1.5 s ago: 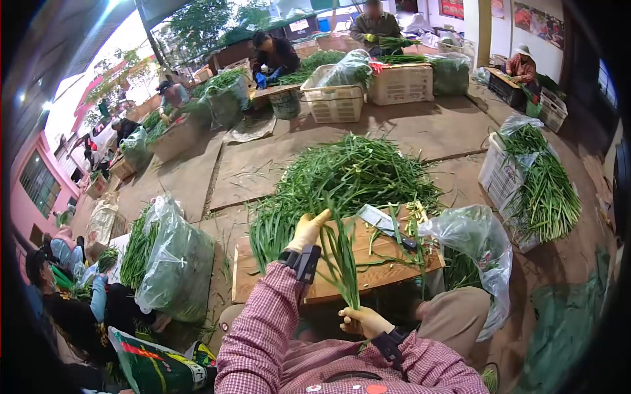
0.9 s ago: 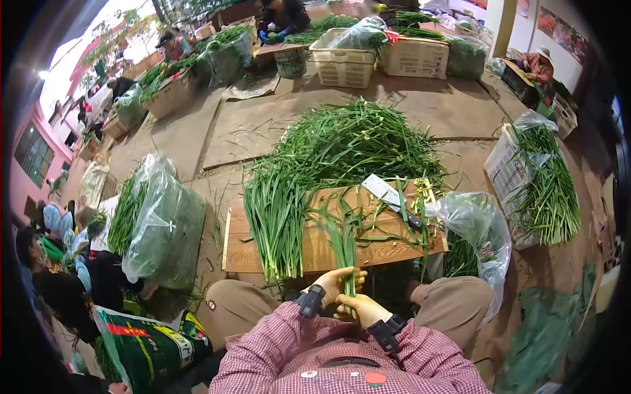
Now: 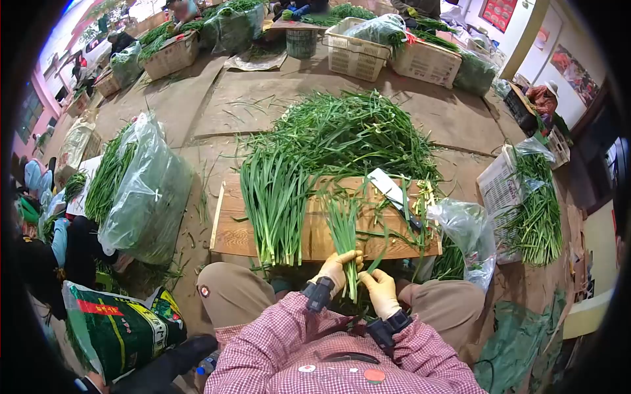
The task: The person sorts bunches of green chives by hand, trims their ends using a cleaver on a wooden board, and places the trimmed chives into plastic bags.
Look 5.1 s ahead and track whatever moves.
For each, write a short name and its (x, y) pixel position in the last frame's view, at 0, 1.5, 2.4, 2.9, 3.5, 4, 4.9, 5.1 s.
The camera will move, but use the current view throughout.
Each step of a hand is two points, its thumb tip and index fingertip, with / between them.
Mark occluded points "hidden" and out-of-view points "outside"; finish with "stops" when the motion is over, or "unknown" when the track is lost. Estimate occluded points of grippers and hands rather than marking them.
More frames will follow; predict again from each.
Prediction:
small bunch of chives: (344, 239) (330, 230) (338, 231) (342, 233) (338, 228) (338, 231) (350, 223) (321, 185)
left hand: (354, 251)/(358, 251) (338, 250)/(351, 237) (341, 248)/(352, 245) (346, 252)/(353, 245) (351, 249)/(352, 252) (345, 241)/(352, 248) (358, 240)/(361, 240) (332, 202)/(335, 194)
right hand: (362, 275)/(360, 277) (344, 265)/(346, 268) (348, 277)/(343, 287) (344, 282)/(344, 294) (342, 284)/(353, 280) (353, 274)/(355, 275) (332, 285)/(330, 281) (309, 251)/(307, 255)

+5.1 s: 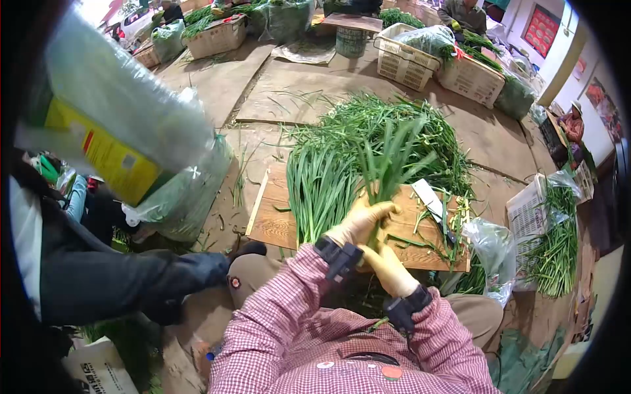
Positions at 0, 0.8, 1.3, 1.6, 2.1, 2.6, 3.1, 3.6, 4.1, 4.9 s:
small bunch of chives: (383, 189) (342, 208) hidden hidden hidden hidden hidden hidden hidden hidden
aligned stack of chives: (320, 194) (320, 194) (320, 194) (320, 194) (320, 194) (320, 194) (324, 201) (322, 204) (327, 204) (331, 203)
cleaver with black handle: (433, 207) (433, 207) (433, 207) (431, 205) (442, 229) (440, 230) (406, 252) (440, 196) (428, 215) (428, 215)
loose chive leaf scraps: (424, 236) (424, 236) (424, 236) (424, 236) (424, 236) (424, 236) (424, 215) hidden hidden hidden
left hand: (393, 207)/(394, 200) (331, 225)/(310, 192) (332, 225)/(311, 189) (347, 227)/(338, 188) (358, 227)/(342, 189) (336, 212)/(315, 182) (311, 201)/(289, 184) (300, 199)/(277, 191) (318, 203)/(291, 198) (327, 232)/(310, 197)
right hand: (360, 252)/(355, 256) (324, 269)/(328, 277) (420, 235)/(420, 233) (445, 235)/(451, 227) (434, 255)/(441, 249) (424, 243)/(423, 246) (435, 271)/(425, 268) (446, 218)/(449, 210) (394, 236)/(399, 230) (353, 235)/(363, 243)

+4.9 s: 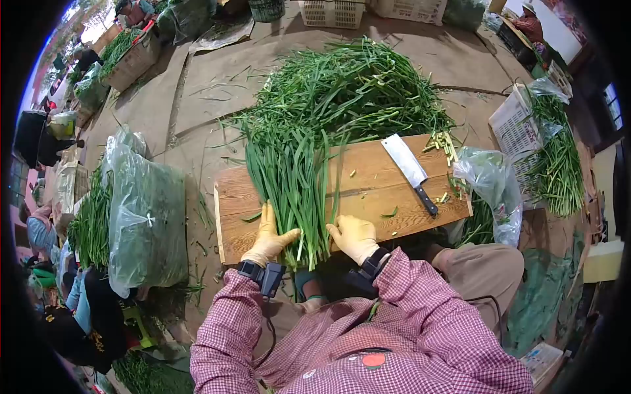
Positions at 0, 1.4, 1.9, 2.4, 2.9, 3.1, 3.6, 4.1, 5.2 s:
aligned stack of chives: (293, 194) (280, 182) stops
left hand: (297, 232)/(266, 199) (296, 217)/(251, 202) stops
right hand: (327, 227)/(342, 229) (336, 177)/(330, 172) (300, 161)/(296, 158) (299, 177)/(296, 169) (300, 178)/(301, 171) (300, 180)/(301, 173) (301, 142)/(306, 144) (316, 194)/(318, 193) (489, 252)/(480, 255)

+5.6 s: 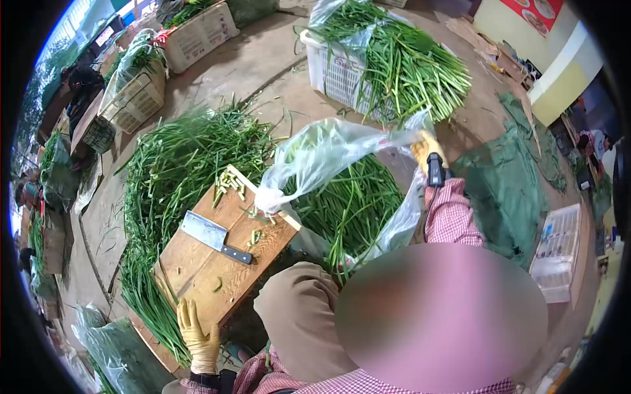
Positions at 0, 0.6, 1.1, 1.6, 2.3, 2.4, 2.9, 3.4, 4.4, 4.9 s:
clear plastic bag of chives: (347, 197) (349, 192) (349, 192) (349, 190) (342, 182) (343, 185) (350, 193) (390, 190) (398, 202) (387, 210)
left hand: (212, 328)/(191, 302) (241, 324)/(226, 297) (260, 264)/(248, 232) (277, 207)/(277, 198) (273, 146)/(282, 149) (273, 145)/(281, 147) (278, 132)/(293, 137) (386, 243)/(404, 230) (367, 210)/(330, 184) (355, 211)/(334, 181)
right hand: (422, 131)/(418, 131) (339, 236)/(345, 241) (342, 241)/(346, 242) (350, 243)/(359, 243) (332, 206)/(340, 202) (339, 250)/(347, 234) (379, 271)/(383, 269) (465, 191)/(466, 193) (314, 217)/(311, 209) (325, 257)/(325, 248)

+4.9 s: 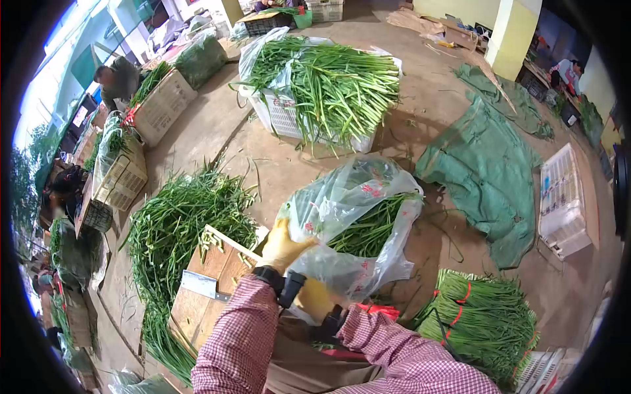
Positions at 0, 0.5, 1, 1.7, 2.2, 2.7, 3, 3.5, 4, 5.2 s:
clear plastic bag of chives: (350, 229) (350, 227) (343, 229) (346, 232) (345, 231) (345, 234) (345, 231) (340, 228) (334, 224) (342, 229)
left hand: (308, 241)/(284, 219) (279, 226)/(285, 224) (256, 264)/(252, 268) (342, 315)/(326, 310) (358, 285)/(362, 273) (322, 300)/(315, 301) (326, 294)/(318, 297) (340, 283)/(331, 284) (343, 282)/(333, 282) (337, 261)/(342, 264)
right hand: (292, 287)/(291, 278) (321, 260)/(336, 242) (367, 263)/(366, 262) (408, 272)/(404, 262) (352, 304)/(348, 292) (354, 288)/(351, 279) (405, 277)/(404, 272) (359, 262)/(380, 225) (366, 252)/(379, 231) (346, 273)/(352, 248)

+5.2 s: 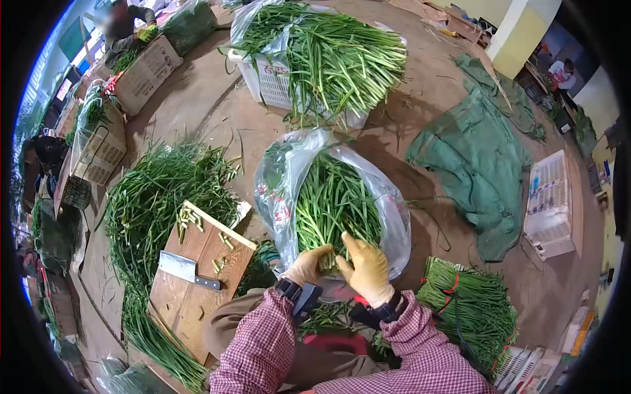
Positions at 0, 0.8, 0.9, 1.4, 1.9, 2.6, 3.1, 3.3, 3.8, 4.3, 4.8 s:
thick bunch of chives: (320, 222) (322, 222) (320, 221) (319, 221) (318, 220) (341, 235) (390, 298) (334, 304) (231, 357) (116, 350) (163, 338)
single chive stalk: hidden hidden hidden hidden hidden hidden hidden (413, 246) (300, 248) (255, 188) (137, 347)
left hand: (327, 244)/(333, 248) (324, 249)/(326, 253) (322, 253)/(323, 255) (323, 247)/(327, 249) (326, 249)/(330, 249) (356, 277)/(361, 273) (373, 363)/(380, 350) (332, 360)/(337, 350) outside/(256, 388) outside/(166, 392) (194, 361)/(197, 356)
right hand: (340, 260)/(348, 233) (333, 253)/(330, 263) (331, 255)/(331, 263) (374, 254)/(387, 241) (339, 244)/(342, 217) (328, 238)/(343, 217) (347, 281)/(351, 268) (407, 274)/(410, 265) (317, 241)/(324, 238) (334, 203)/(331, 196) (182, 361)/(173, 356)

